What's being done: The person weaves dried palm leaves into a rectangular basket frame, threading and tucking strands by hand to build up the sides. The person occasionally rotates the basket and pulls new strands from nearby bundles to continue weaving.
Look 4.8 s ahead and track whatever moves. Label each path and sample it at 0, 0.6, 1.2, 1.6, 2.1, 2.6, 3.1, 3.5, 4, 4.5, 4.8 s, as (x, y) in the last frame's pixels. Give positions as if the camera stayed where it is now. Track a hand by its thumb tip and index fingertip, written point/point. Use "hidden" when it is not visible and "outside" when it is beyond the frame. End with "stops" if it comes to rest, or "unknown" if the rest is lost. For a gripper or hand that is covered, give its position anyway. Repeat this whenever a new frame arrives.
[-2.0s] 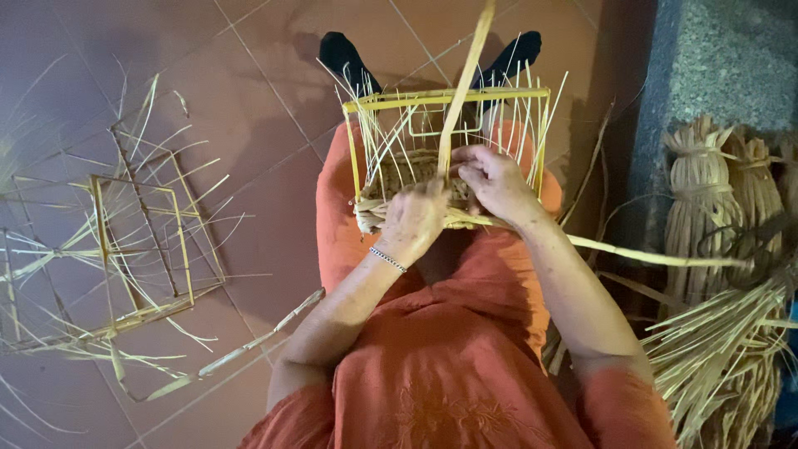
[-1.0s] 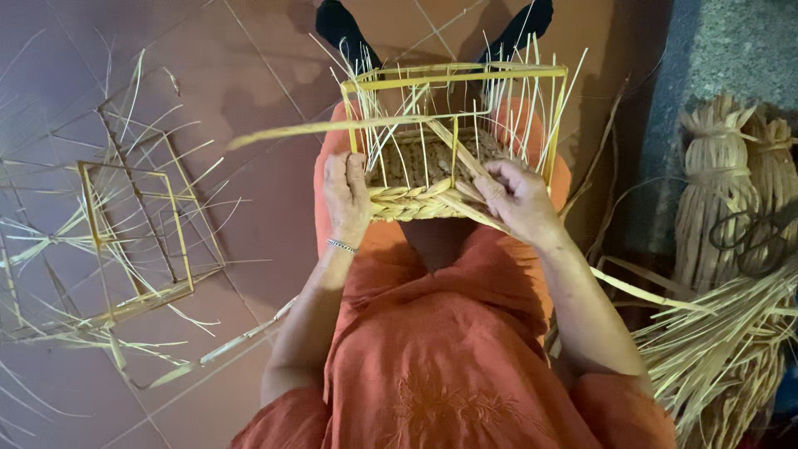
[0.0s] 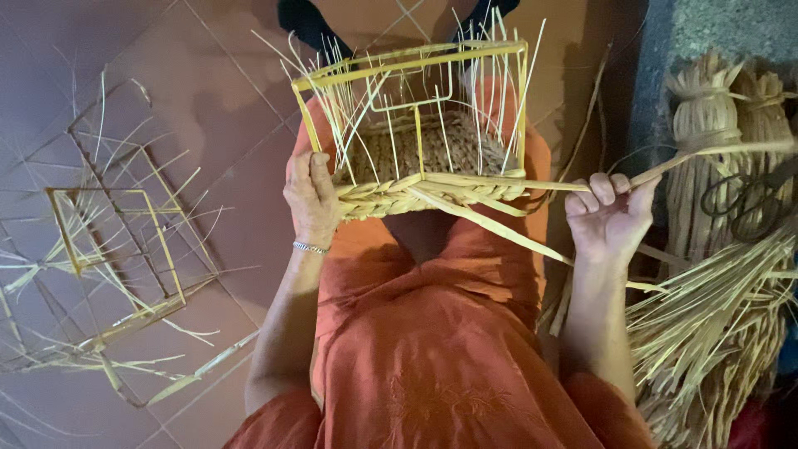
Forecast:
left hand: (320, 159)/(319, 157) (429, 160)/(426, 161) (446, 171)/(452, 164) (425, 205)/(454, 158) (464, 208)/(453, 185) (468, 181)/(464, 148) (447, 176)/(442, 171) (452, 157)/(447, 158) (447, 162)/(443, 117) (462, 172)/(476, 160) (470, 198)/(485, 163)
right hand: (657, 179)/(619, 196) (484, 231)/(500, 199) (477, 225)/(481, 207) (488, 192)/(488, 183) (488, 175)/(494, 176) (496, 165)/(494, 155) (467, 170)/(495, 157) (489, 184)/(512, 176) (509, 208)/(519, 203) (516, 214)/(525, 200) (523, 176)/(519, 181)

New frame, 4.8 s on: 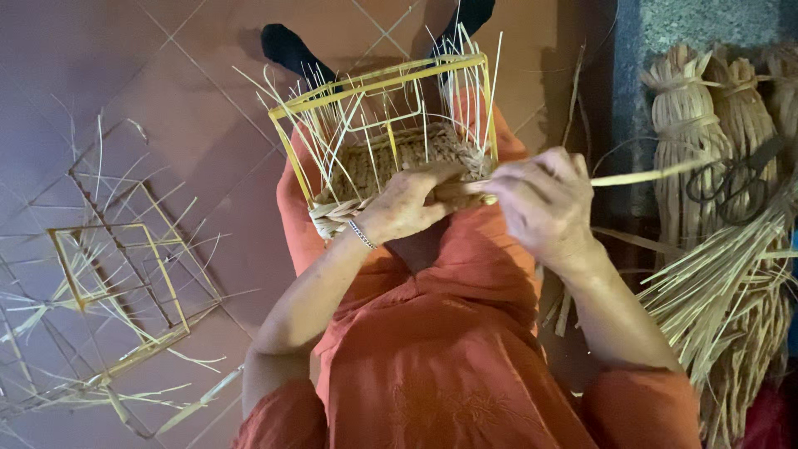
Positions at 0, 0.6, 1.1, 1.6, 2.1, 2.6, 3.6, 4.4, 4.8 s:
rectangular woven basket with yellow frame: (389, 146) (388, 149) (379, 154) (371, 153) (361, 154) (382, 133) (371, 147) stops
long dried palm leaf strand: hidden hidden hidden hidden hidden hidden outside (607, 156) (581, 156)
left hand: (452, 204)/(463, 168) (454, 185)/(452, 172) (453, 187)/(450, 181) (454, 192)/(455, 184) (440, 188)/(441, 179) (441, 182)/(443, 168) (392, 152)/(393, 129) (436, 227)/(423, 186) (449, 238)/(439, 227)
right hand: (496, 178)/(492, 183) (485, 174)/(505, 159) (533, 182)/(547, 181) (679, 188)/(683, 186) (675, 220)/(676, 219) (567, 175)/(573, 171) outside (782, 104)/(763, 111) (708, 121)/(702, 132)

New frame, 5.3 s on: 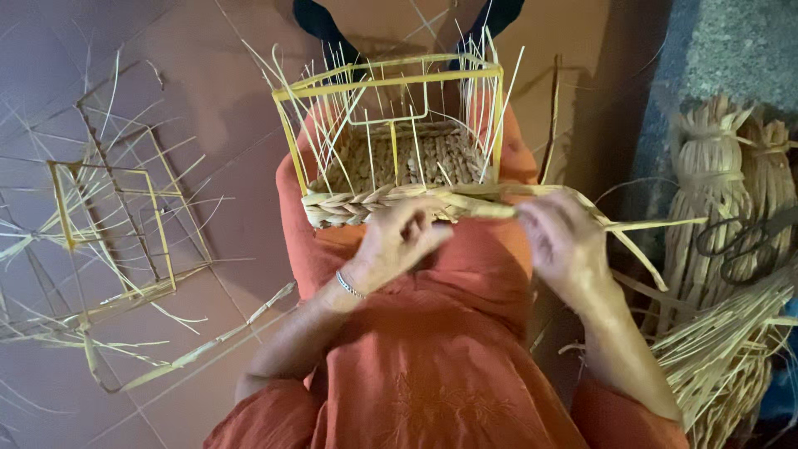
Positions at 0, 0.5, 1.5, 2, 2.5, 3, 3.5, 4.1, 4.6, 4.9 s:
long dried palm leaf strand: (530, 212) (564, 219) (567, 215) (566, 188) (565, 195) (560, 212) (547, 222) (502, 225) (526, 223) (592, 200)
left hand: (448, 232)/(439, 211) (445, 215)/(449, 207) (455, 188)/(451, 181) (459, 186)/(446, 158) (459, 190)/(481, 172) (478, 221)/(468, 201) (473, 192)/(476, 179) (465, 194)/(456, 190) (478, 173)/(472, 170) (476, 174)/(469, 172)
right hand: (515, 216)/(516, 204) (487, 194)/(501, 190) (481, 208)/(492, 197) (505, 229)/(511, 217) (521, 238)/(523, 224) (517, 176)/(523, 168) (520, 185)/(522, 185) (485, 198)/(509, 191) (511, 231)/(524, 199) (533, 207)/(535, 198)

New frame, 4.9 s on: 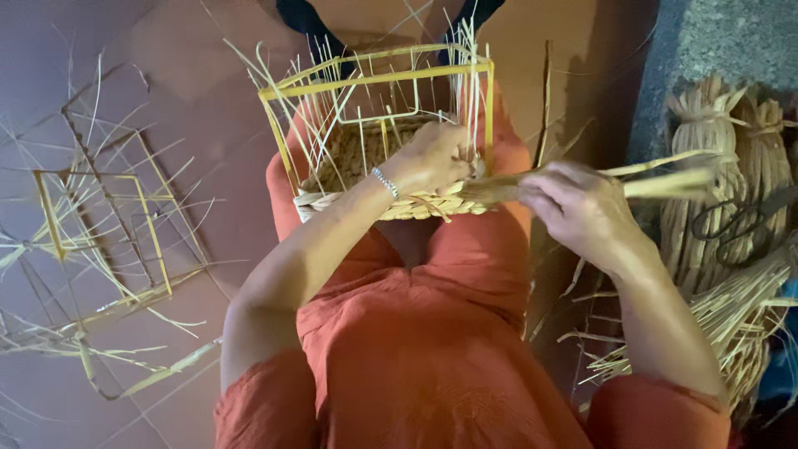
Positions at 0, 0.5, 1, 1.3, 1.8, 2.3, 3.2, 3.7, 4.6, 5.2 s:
rectangular woven basket with yellow frame: (384, 140) (382, 141) (377, 144) (374, 141) (376, 144) (378, 144) (323, 98) (290, 57) (425, 98) (440, 89)
long dried palm leaf strand: (586, 188) (613, 172) (489, 51) (475, 48) (453, 84) (482, 92) (524, 136) (323, 92) (445, 141) (422, 143)
left hand: (469, 166)/(461, 164) (484, 192)/(479, 176) (466, 174)/(454, 147) (469, 162)/(457, 145) (467, 170)/(473, 159) (475, 176)/(477, 171) (411, 118)/(413, 115) (181, 70)/(186, 85) (307, 149)/(306, 148) (329, 146)/(329, 126)
right hand: (527, 197)/(528, 189) (525, 181)/(553, 173) (505, 153)/(508, 148) (488, 150)/(479, 139) (498, 147)/(492, 141) (545, 154)/(535, 152) (597, 127)/(582, 132) (449, 76)/(428, 87) (592, 104)/(567, 102) (403, 156)/(417, 154)

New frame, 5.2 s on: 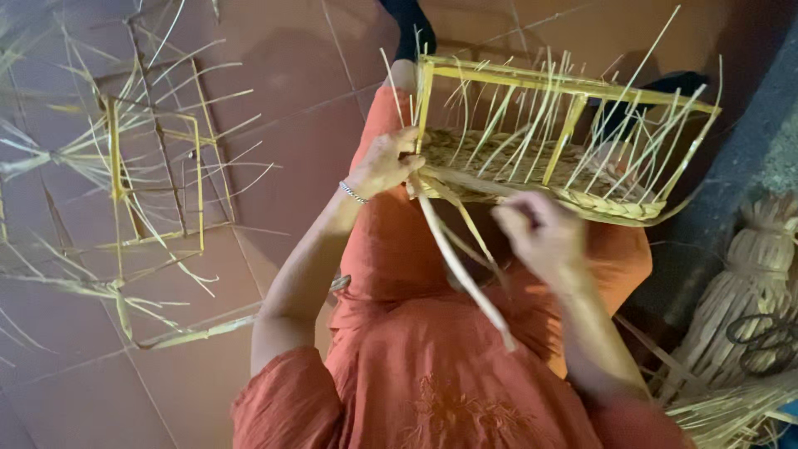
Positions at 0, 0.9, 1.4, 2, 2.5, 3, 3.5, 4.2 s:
long dried palm leaf strand: (524, 197) (545, 207) (560, 219) (564, 224) (554, 229) (544, 234) (564, 255) (562, 254)
left hand: (419, 163)/(425, 141) (425, 154)/(434, 139) (456, 160)/(454, 158) (447, 162)/(449, 161) (460, 179)/(452, 142) (442, 173)/(436, 165) (442, 164)/(432, 163) (442, 172)/(455, 163)
right hand: (509, 209)/(516, 206) (461, 161)/(457, 160) (489, 180)/(492, 172) (490, 164)/(491, 158) (484, 173)/(478, 163) (488, 176)/(495, 178) (463, 181)/(487, 184) (464, 224)/(482, 198)

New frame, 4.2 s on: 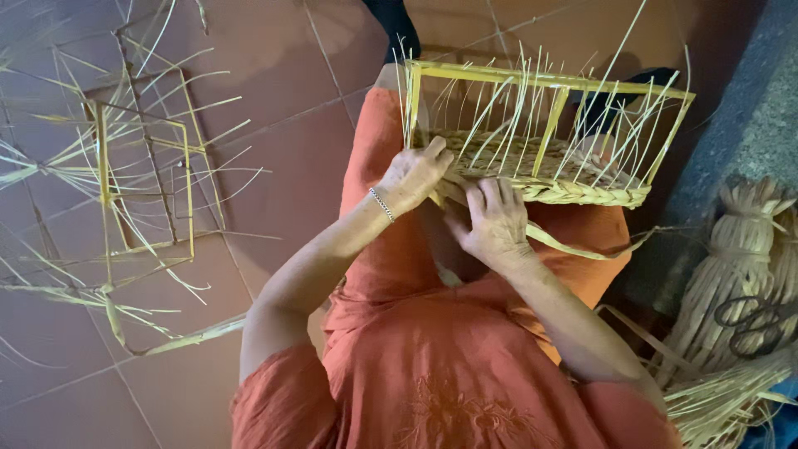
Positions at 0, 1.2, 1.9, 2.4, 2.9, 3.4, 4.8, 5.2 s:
left hand: (429, 168)/(442, 158) (452, 170)/(452, 160) (440, 167)/(432, 164) (442, 162)/(441, 151) (455, 166)/(453, 170) (446, 173)/(460, 165) (451, 182)/(452, 176) (457, 165)/(449, 161)
right hand: (452, 216)/(468, 189) (483, 174)/(486, 180) (467, 174)/(481, 174) (477, 183)/(486, 190) (473, 218)/(483, 206) (491, 193)/(498, 188) (474, 172)/(492, 169) (475, 184)/(495, 184)

